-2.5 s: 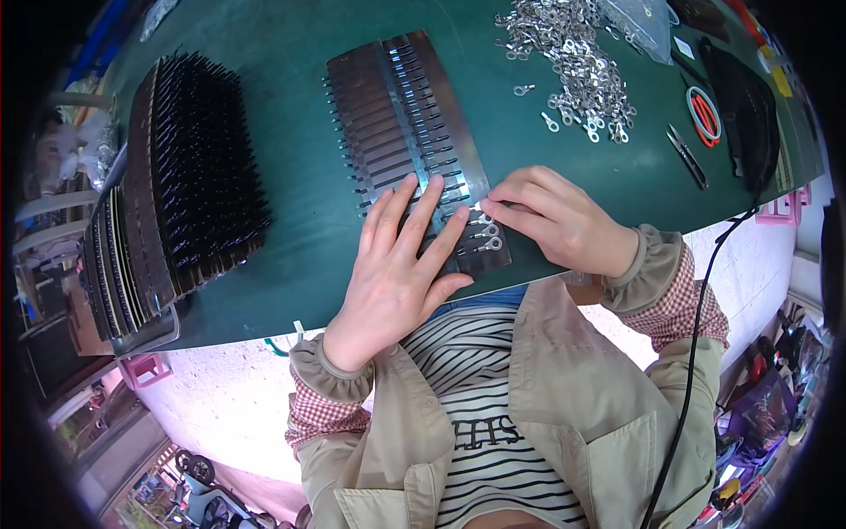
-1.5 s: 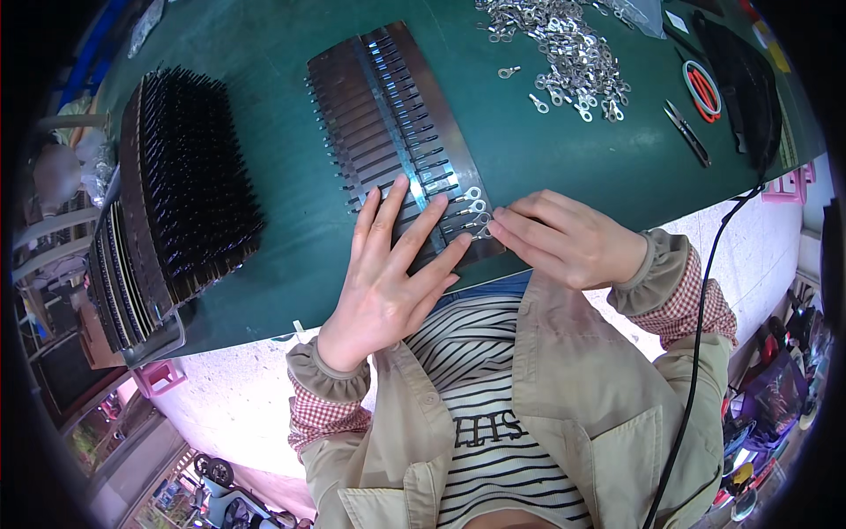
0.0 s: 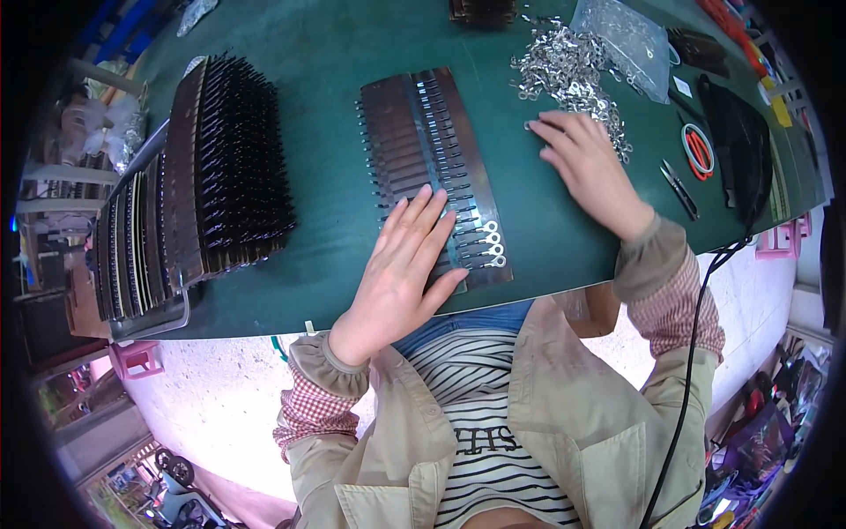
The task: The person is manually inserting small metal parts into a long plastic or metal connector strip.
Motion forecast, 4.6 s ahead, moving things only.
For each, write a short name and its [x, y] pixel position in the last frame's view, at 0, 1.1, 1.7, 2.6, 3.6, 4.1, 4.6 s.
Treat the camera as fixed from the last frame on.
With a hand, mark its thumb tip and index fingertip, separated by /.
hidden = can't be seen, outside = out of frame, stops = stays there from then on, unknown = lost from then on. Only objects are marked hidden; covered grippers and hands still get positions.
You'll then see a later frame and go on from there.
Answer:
long brown slotted strip: [434, 175] hidden [435, 184] [434, 183] [433, 187] stops
small silver ring-shaped metal part: [533, 126] [487, 225] [489, 224] [488, 237] stops
small silver ring-shaped metal part: hidden hidden hidden hidden [533, 179] [518, 190] [482, 225]
right hand: [551, 148]/[538, 122] [495, 228]/[501, 219] [515, 236]/[501, 222] [537, 205]/[515, 184] [543, 180]/[538, 166] [530, 191]/[534, 181] [492, 230]/[494, 220]

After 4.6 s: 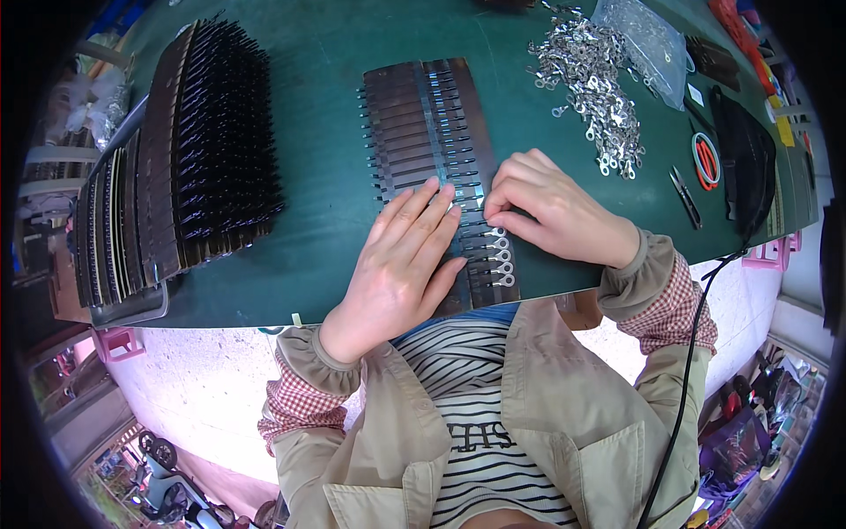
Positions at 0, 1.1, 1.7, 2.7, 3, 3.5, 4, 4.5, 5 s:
long brown slotted strip: [438, 180] [435, 177] [448, 179] [438, 186] [439, 185] [437, 185] [438, 184] [436, 197] [439, 198]
small silver ring-shaped metal part: [489, 220] [491, 214] [496, 239] stops
small silver ring-shaped metal part: hidden hidden [566, 128] [486, 218] [486, 217] [491, 215] [493, 213] [494, 234] [494, 234]
small silver ring-shaped metal part: hidden hidden hidden hidden hidden hidden hidden [566, 114] [523, 174]
left hand: [452, 260]/[457, 207] [461, 266]/[478, 218] [477, 255]/[465, 199] [455, 259]/[458, 206] [455, 260]/[459, 205] [464, 267]/[477, 217] [457, 258]/[471, 207] [446, 255]/[449, 202] [444, 248]/[451, 207]
right hand: [495, 223]/[498, 214] [524, 237]/[502, 222] [576, 122]/[578, 117] [497, 220]/[503, 212] [499, 220]/[500, 212] [531, 236]/[504, 211] [532, 227]/[508, 202] [573, 125]/[574, 114] [533, 168]/[535, 164]

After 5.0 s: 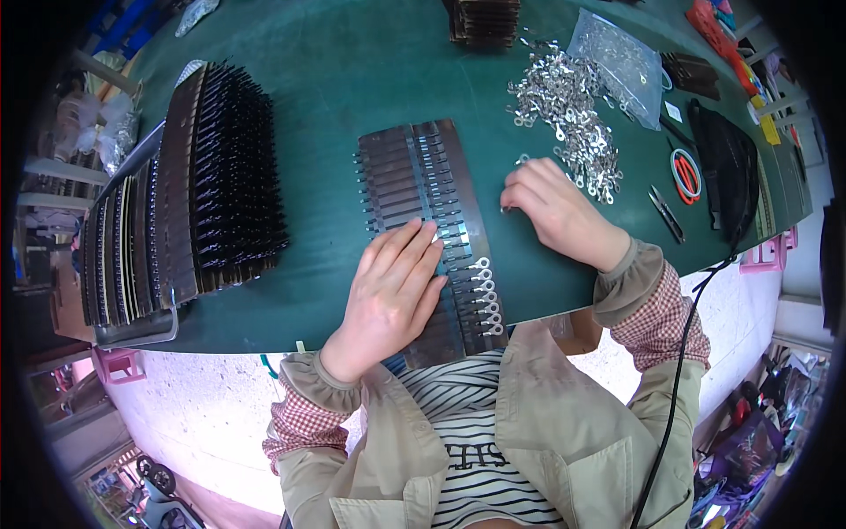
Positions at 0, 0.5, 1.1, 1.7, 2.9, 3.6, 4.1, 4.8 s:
small silver ring-shaped metal part: [504, 209] [494, 213] [467, 256] [474, 254] [478, 260] stops
small silver ring-shaped metal part: [522, 159] [522, 159] [522, 159] [522, 159] [514, 193] [468, 251] [475, 248] [476, 247]
left hand: [435, 281]/[439, 243] [436, 281]/[440, 242] [438, 284]/[442, 245] [455, 310]/[461, 261] [415, 280]/[420, 236] [433, 281]/[436, 244] [445, 295]/[449, 248] [447, 301]/[454, 254]
right hand: [515, 202]/[516, 198] [504, 217]/[511, 209] [480, 257]/[484, 247] [512, 273]/[487, 254] [494, 199]/[503, 195] [477, 251]/[485, 244] [502, 255]/[491, 245] [508, 269]/[485, 250]

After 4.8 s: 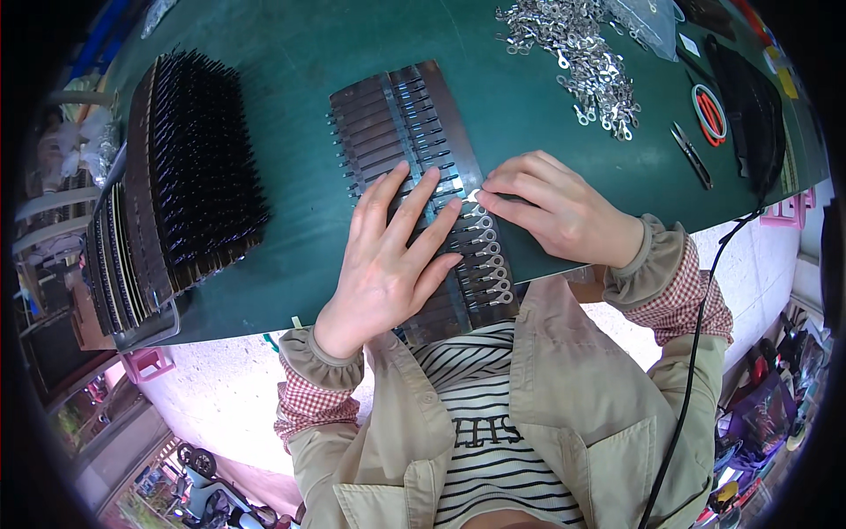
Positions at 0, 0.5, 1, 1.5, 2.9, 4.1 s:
small silver ring-shaped metal part: hidden hidden hidden [560, 60] [470, 199] [475, 193]
left hand: [451, 257]/[453, 205] [449, 260]/[456, 213] [450, 261]/[460, 217] [436, 236]/[430, 182] [441, 241]/[439, 192] [451, 246]/[460, 200]

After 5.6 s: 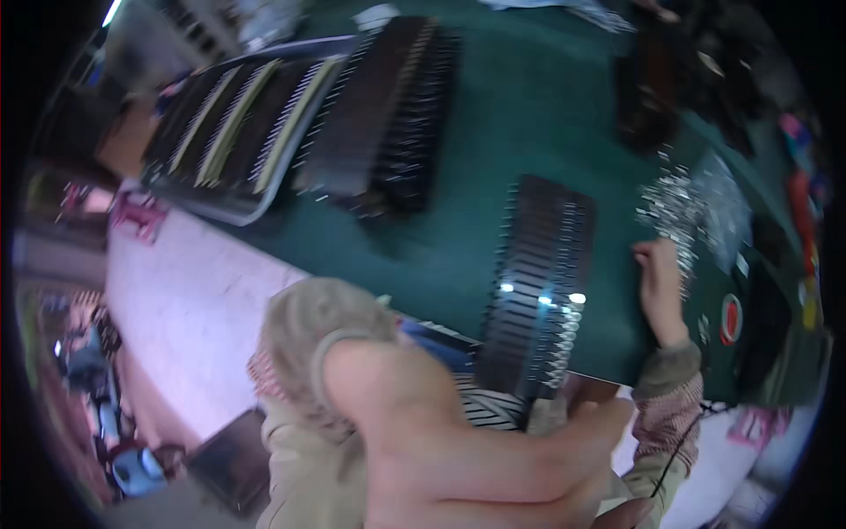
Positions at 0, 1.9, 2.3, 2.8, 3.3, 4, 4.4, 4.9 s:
small silver ring-shaped metal part: hidden [613, 284] [590, 294] [577, 291] [584, 292] [582, 300] stops
small silver ring-shaped metal part: hidden hidden hidden hidden hidden [648, 252] [623, 262] [571, 288]
left hand: [572, 496]/[544, 473] [529, 292]/[556, 272] [532, 294]/[559, 274] [530, 296]/[558, 276] [539, 317]/[565, 287] [537, 302]/[564, 266] [535, 304]/[563, 268] unknown
right hand: [644, 259]/[642, 252] [608, 291]/[614, 288] [590, 300]/[597, 295] [574, 300]/[582, 295] [594, 320]/[588, 299] [647, 259]/[653, 250] [621, 266]/[630, 264] [576, 295]/[583, 291]

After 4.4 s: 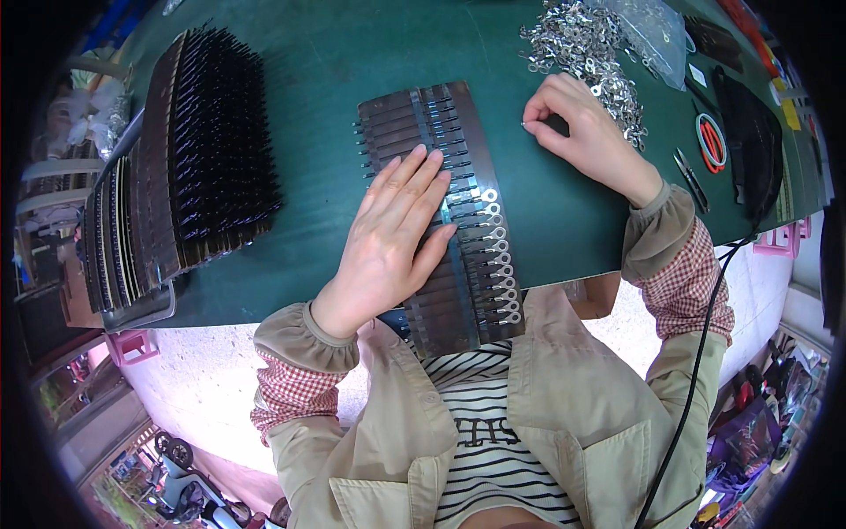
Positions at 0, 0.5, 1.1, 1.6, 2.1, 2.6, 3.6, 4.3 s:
small silver ring-shaped metal part: [525, 124] [469, 189] [473, 188] [472, 185] [484, 184] [477, 190] stops
small silver ring-shaped metal part: hidden hidden hidden hidden hidden [560, 110] [495, 126] [507, 146]
right hand: [529, 128]/[539, 120] [486, 190]/[490, 182] [485, 189]/[490, 181] [485, 186]/[486, 179] [523, 204]/[495, 183] [568, 123]/[564, 103] [512, 140]/[508, 132] [507, 155]/[516, 150]

